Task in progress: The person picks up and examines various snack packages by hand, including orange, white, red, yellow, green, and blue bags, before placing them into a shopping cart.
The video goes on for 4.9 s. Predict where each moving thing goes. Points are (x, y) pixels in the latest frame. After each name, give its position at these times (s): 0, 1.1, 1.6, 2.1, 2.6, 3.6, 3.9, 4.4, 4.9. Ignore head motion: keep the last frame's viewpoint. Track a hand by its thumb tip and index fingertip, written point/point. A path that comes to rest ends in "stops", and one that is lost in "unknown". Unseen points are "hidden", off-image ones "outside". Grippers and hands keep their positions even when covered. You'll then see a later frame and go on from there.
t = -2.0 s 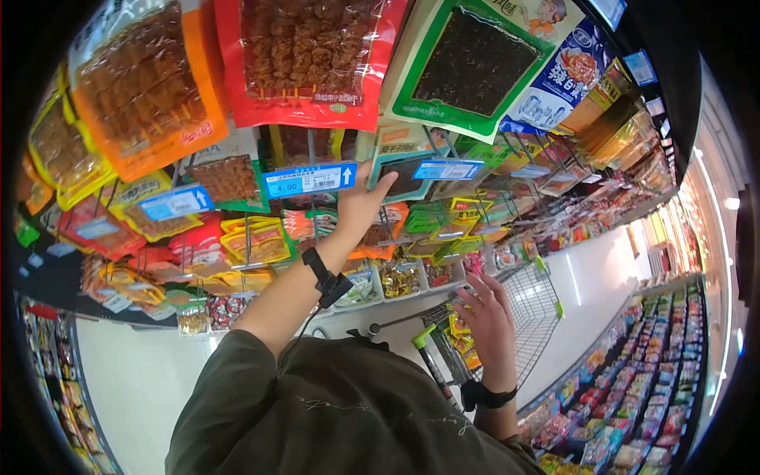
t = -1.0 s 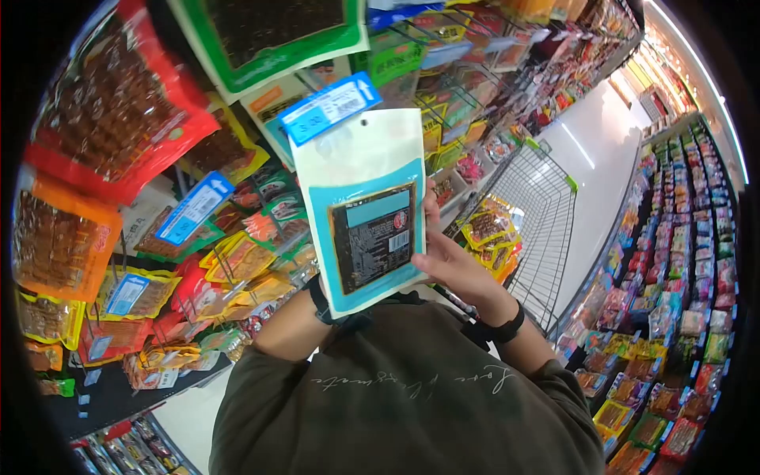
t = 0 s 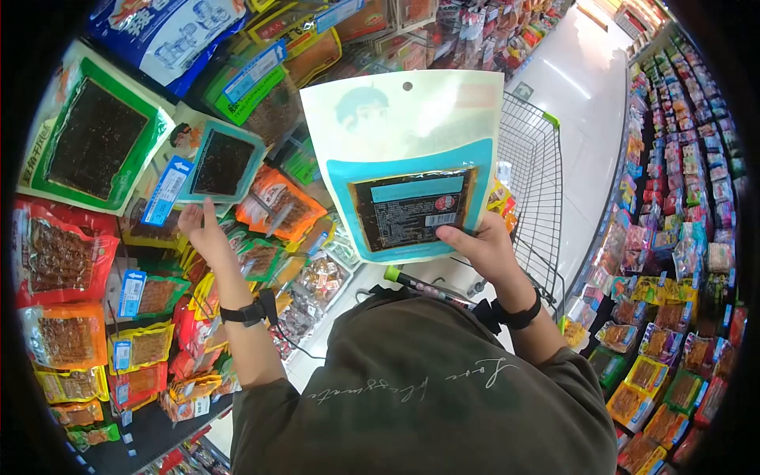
teal and white snack packet: (407, 172) (472, 223) (472, 223) (472, 223) hidden hidden hidden hidden hidden
teal and white snack packet: (214, 160) (256, 196) (327, 235) (378, 237) (414, 188) (462, 220) (462, 220) (462, 220) hidden
teal and white snack packet: hidden hidden (198, 178) (198, 178) (198, 178) (190, 181) (238, 228) (308, 275) (468, 155)
left hand: (208, 199)/(191, 204) (238, 243)/(226, 225) (351, 233)/(370, 257) (362, 254)/(390, 242) (379, 265)/(382, 252) (200, 198)/(197, 190) (218, 248)/(200, 224) (315, 222)/(353, 196) (253, 216)/(261, 205)
right hand: (440, 232)/(435, 219) (478, 202)/(478, 191) (385, 255)/(368, 221) (421, 241)/(409, 230) (460, 238)/(454, 207) (499, 201)/(508, 185) (475, 204)/(473, 186) (375, 286)/(363, 266) (494, 215)/(494, 197)

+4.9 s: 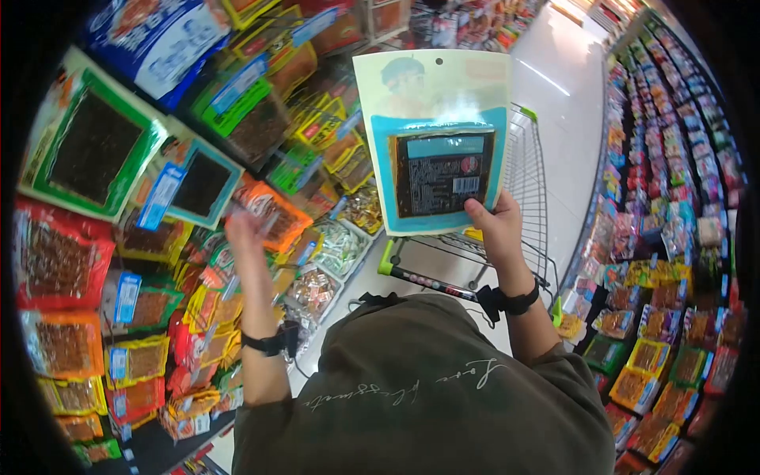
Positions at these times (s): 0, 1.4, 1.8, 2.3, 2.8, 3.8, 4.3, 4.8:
teal and white snack packet: (435, 145) (414, 219) (414, 219) (414, 219) hidden hidden hidden hidden
teal and white snack packet: (192, 178) (231, 201) (288, 273) (298, 210) (451, 145) (431, 198) stops
teal and white snack packet: hidden hidden (182, 187) (182, 187) (182, 187) (183, 198) (266, 232) (299, 240)
left hand: (242, 221)/(248, 211) (211, 237)/(200, 223) (279, 228)/(293, 225) (277, 216)/(318, 206) (195, 216)/(174, 222) (180, 222)/(179, 224) (237, 261)/(228, 258) (300, 222)/(334, 196)
right hand: (466, 201)/(467, 185) (419, 198)/(415, 185) (364, 252)/(350, 248) (363, 260)/(354, 262) (471, 200)/(466, 193) (429, 204)/(426, 201) (411, 217)/(405, 214) (340, 267)/(335, 266)

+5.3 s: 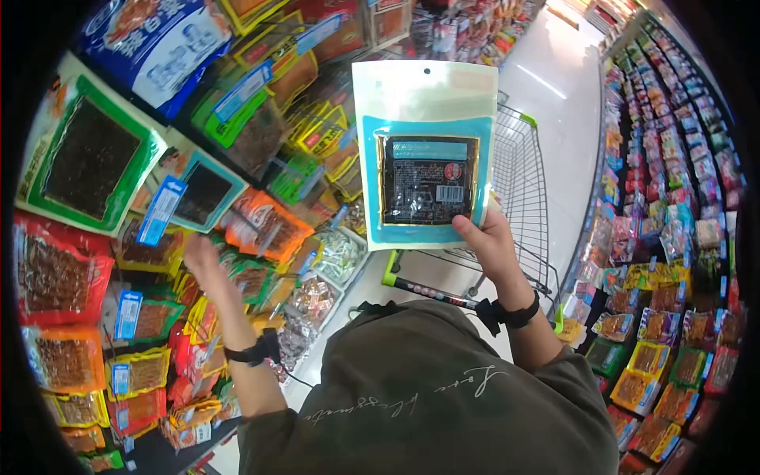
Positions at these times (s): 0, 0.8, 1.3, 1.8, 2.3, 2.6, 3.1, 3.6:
teal and white snack packet: (425, 157) (430, 222) stops
teal and white snack packet: (195, 188) (195, 188) (190, 197) (241, 241) (297, 247) (380, 190) (490, 170) (486, 203)
left hand: (207, 242)/(193, 234) (200, 214)/(177, 221) (195, 222)/(190, 230) (209, 273)/(201, 257) (295, 260)/(349, 250) (316, 250)/(332, 241) (256, 253)/(278, 247) (411, 267)/(398, 254)
right hand: (455, 218)/(448, 211) (480, 235)/(489, 231) (468, 224)/(473, 211) (444, 219)/(438, 211) (349, 258)/(333, 242) (414, 202)/(405, 193) (509, 176)/(501, 176) (485, 270)/(489, 260)

